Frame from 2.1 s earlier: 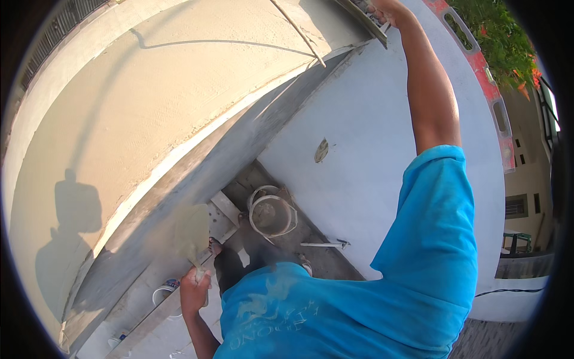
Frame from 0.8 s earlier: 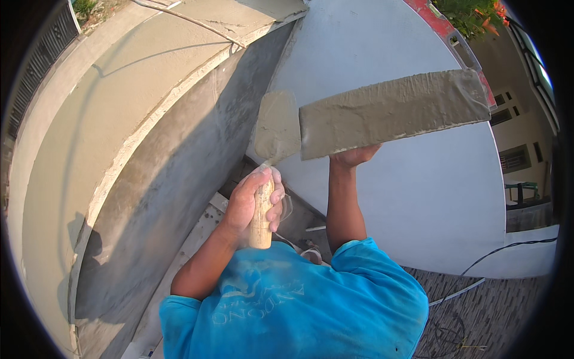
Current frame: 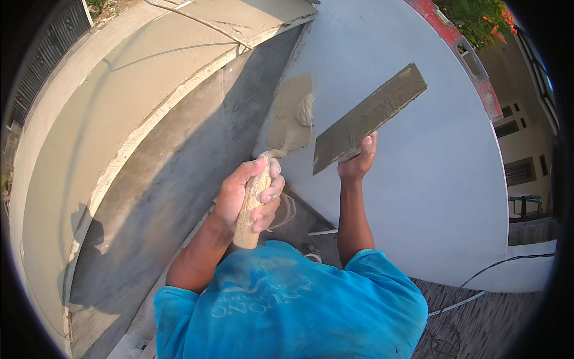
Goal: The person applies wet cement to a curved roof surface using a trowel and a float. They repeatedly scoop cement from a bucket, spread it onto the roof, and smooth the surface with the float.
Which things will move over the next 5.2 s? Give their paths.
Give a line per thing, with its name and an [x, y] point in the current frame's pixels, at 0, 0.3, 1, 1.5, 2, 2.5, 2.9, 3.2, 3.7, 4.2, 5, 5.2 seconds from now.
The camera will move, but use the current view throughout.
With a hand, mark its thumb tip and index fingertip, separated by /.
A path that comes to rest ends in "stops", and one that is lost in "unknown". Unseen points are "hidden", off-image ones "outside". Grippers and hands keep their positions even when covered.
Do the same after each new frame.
wooden-handled trowel: [278, 151] [284, 163] [281, 150] [274, 170] [281, 149] [268, 172] [275, 154] [273, 113] [265, 94] [245, 110] [178, 196] [154, 224]
long rectangular plastering float: [370, 118] [392, 95] [310, 158] [387, 117] [306, 162] [343, 95] [311, 135] [356, 143] [323, 115] [331, 112] outside outside
left hand: [257, 156]/[273, 175] [268, 168]/[282, 181] [254, 153]/[273, 171] [260, 179]/[271, 191] [252, 157]/[272, 175] [251, 179]/[263, 191] [253, 159]/[267, 174] [283, 159]/[280, 161] [291, 140]/[289, 115] [253, 136]/[249, 118] [214, 214]/[207, 212] [197, 236]/[191, 236]
right hand: [367, 136]/[357, 126] [386, 113]/[373, 101] [319, 153]/[319, 147] [372, 138]/[359, 120] [321, 159]/[317, 152] [342, 128]/[340, 123] [314, 167]/[317, 163] [342, 179]/[353, 173] [327, 119]/[351, 111] [336, 105]/[361, 84] [344, 23]/[361, 10] outside

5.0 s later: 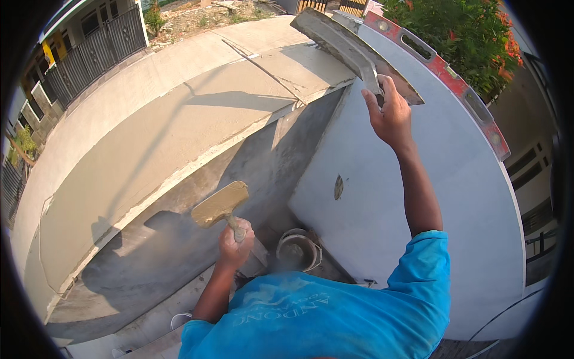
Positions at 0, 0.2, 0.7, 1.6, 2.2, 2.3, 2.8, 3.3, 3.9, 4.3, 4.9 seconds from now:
wooden-handled trowel: [224, 210] [198, 227] [186, 250] [187, 250] [180, 258] [180, 258] [184, 253] [181, 263] [179, 259] [175, 261] [174, 259]
long rectangular plastering float: [357, 56] [315, 56] [302, 74] [302, 73] [330, 63] [331, 65] [291, 69] [316, 64] [294, 70] [332, 57] [314, 59]
left hand: [251, 231]/[246, 229] [233, 245]/[227, 244] [218, 268]/[213, 265] [217, 267]/[214, 266] [214, 275]/[210, 273] [214, 275]/[209, 272] [217, 269]/[213, 268] [214, 277]/[211, 277] [214, 278]/[206, 273] stops
right hand: [364, 91]/[376, 80] [326, 58]/[331, 58] [301, 61]/[308, 68] [299, 59]/[311, 68] [328, 51]/[336, 62] [328, 51]/[336, 62] [300, 51]/[305, 59] [317, 49]/[322, 58] [300, 50]/[302, 61] [334, 41]/[339, 51] [319, 45]/[325, 57]

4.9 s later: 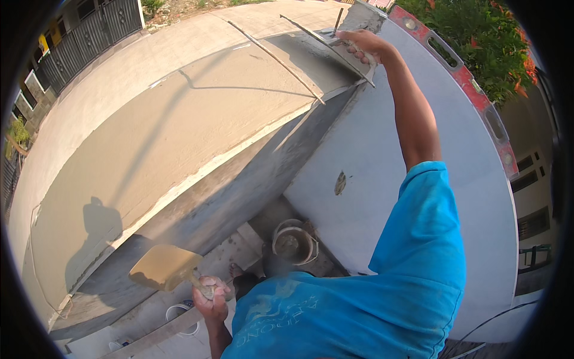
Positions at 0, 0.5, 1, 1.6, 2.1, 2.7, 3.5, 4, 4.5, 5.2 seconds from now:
wooden-handled trowel: [174, 270] [172, 275] [170, 258] [264, 94] [144, 188] [111, 303] [112, 317] [110, 322] [91, 301] [243, 284]
long rectangular plastering float: [332, 49] [341, 53] [313, 60] [420, 97] [339, 70] [309, 71] [284, 75] [152, 146] [86, 211] [371, 215]
bent metal rod clamp: [276, 59] [276, 59] [280, 58] [329, 30] stops
left hand: [218, 288]/[210, 283] [217, 289]/[208, 284] [224, 282]/[210, 275] [307, 159]/[292, 132] [234, 248]/[210, 217] [176, 324]/[151, 307] [167, 334]/[148, 322] [158, 343]/[142, 331] [136, 348]/[125, 326] [225, 302]/[241, 305]
right hand: [340, 34]/[344, 48] [341, 36]/[347, 47] [314, 38]/[318, 52] [435, 93]/[423, 99] [348, 47]/[340, 56] [301, 52]/[308, 64] [277, 56]/[285, 65] [131, 127]/[154, 127] [67, 184]/[79, 190] [340, 246]/[341, 214]

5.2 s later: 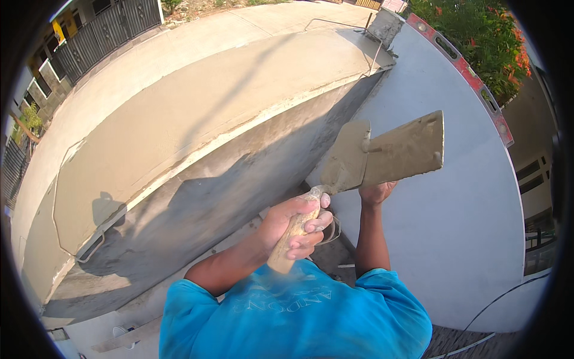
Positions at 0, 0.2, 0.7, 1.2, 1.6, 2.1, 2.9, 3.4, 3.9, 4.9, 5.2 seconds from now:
wooden-handled trowel: [327, 180] [328, 169] [344, 174] [311, 87] [293, 122] [329, 69] [304, 136] [249, 216] [226, 236] [208, 243] [207, 245]
long rectangular plastering float: [402, 151] [361, 164] [383, 141] [360, 159] [344, 136] [378, 132] [373, 102] [303, 60] [319, 59] [317, 60] [313, 59]
left hand: [308, 201]/[322, 204] [307, 188]/[323, 189] [320, 188]/[335, 190] [315, 137]/[310, 125] [304, 136]/[298, 125] [325, 142]/[321, 127] [309, 174]/[298, 159] [243, 261]/[235, 251] [225, 277]/[219, 266] [211, 286]/[204, 277] [211, 288]/[205, 277]
right hand: [382, 176]/[379, 154] [369, 178]/[368, 167] [371, 168]/[369, 159] [361, 163]/[375, 151] [364, 126]/[383, 118] [377, 135]/[404, 116] [375, 101]/[393, 89] [302, 48]/[311, 54] [312, 45]/[324, 54] [312, 46]/[327, 54] [308, 42]/[318, 55]

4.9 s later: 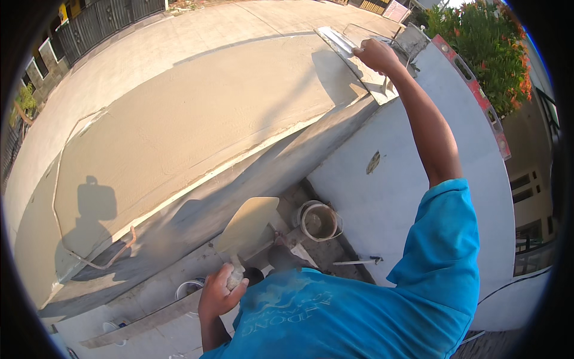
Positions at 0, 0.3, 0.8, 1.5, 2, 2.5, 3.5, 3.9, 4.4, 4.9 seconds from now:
wooden-handled trowel: [242, 237] [240, 239] [238, 247] [236, 251] [212, 281] [155, 304] [172, 246] [322, 224] [377, 210] [364, 218]
long rectangular plastering float: [359, 65] [355, 63] [257, 100] [246, 96] [354, 64] [216, 108] [387, 149] [441, 213] [381, 202] [449, 199]
left hand: [246, 283]/[237, 273] [245, 285]/[236, 274] [235, 290]/[229, 280] [234, 293]/[227, 282] [223, 309]/[217, 309] [196, 307]/[193, 310] [208, 318]/[200, 298] [304, 248]/[315, 249] [347, 229]/[361, 237] [347, 227]/[357, 236]
right hand: [357, 51]/[368, 61] [354, 47]/[359, 60] [255, 67]/[270, 81] [244, 61]/[262, 69] [351, 48]/[352, 59] [202, 82]/[221, 96] [385, 173]/[364, 133] [409, 210]/[411, 180] [386, 205]/[384, 193] [428, 210]/[426, 190]

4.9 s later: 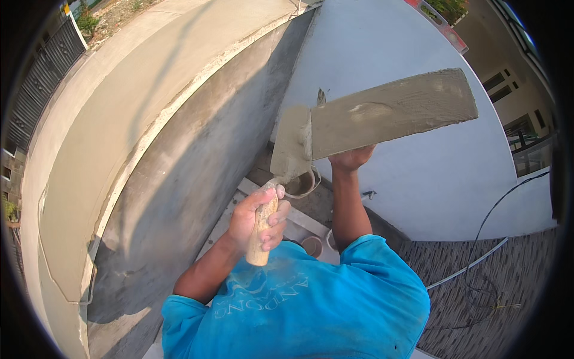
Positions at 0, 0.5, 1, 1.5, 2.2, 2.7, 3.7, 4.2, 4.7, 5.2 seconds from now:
wooden-handled trowel: [283, 172] [272, 164] [283, 173] [252, 108] [213, 145] [203, 152] [110, 328] [84, 321] [76, 298] [105, 303]
long rectangular plastering float: [393, 112] [313, 146] [337, 117] [350, 116] [285, 122] [288, 129] [55, 145] [163, 90] [227, 34] [61, 150]
bent metal rod clamp: [45, 265] [45, 265] [45, 265] [45, 265] [45, 265] [45, 265] [45, 265] [38, 265] [58, 178] [69, 199]
left hand: [267, 189]/[281, 195] [239, 190]/[260, 195] [262, 188]/[278, 194] [264, 152]/[253, 142] [218, 101]/[225, 104] [225, 132]/[224, 133] [117, 300]/[119, 307] [93, 277]/[94, 297] [107, 251]/[102, 271] [132, 267]/[127, 286]
right hand: [369, 135]/[359, 111] [319, 142]/[316, 134] [321, 141]/[314, 129] [339, 146]/[334, 140] [282, 121]/[292, 103] [281, 108]/[289, 84] [112, 202]/[92, 179] [192, 166]/[206, 123] [236, 114]/[267, 68] [93, 217]/[112, 146]

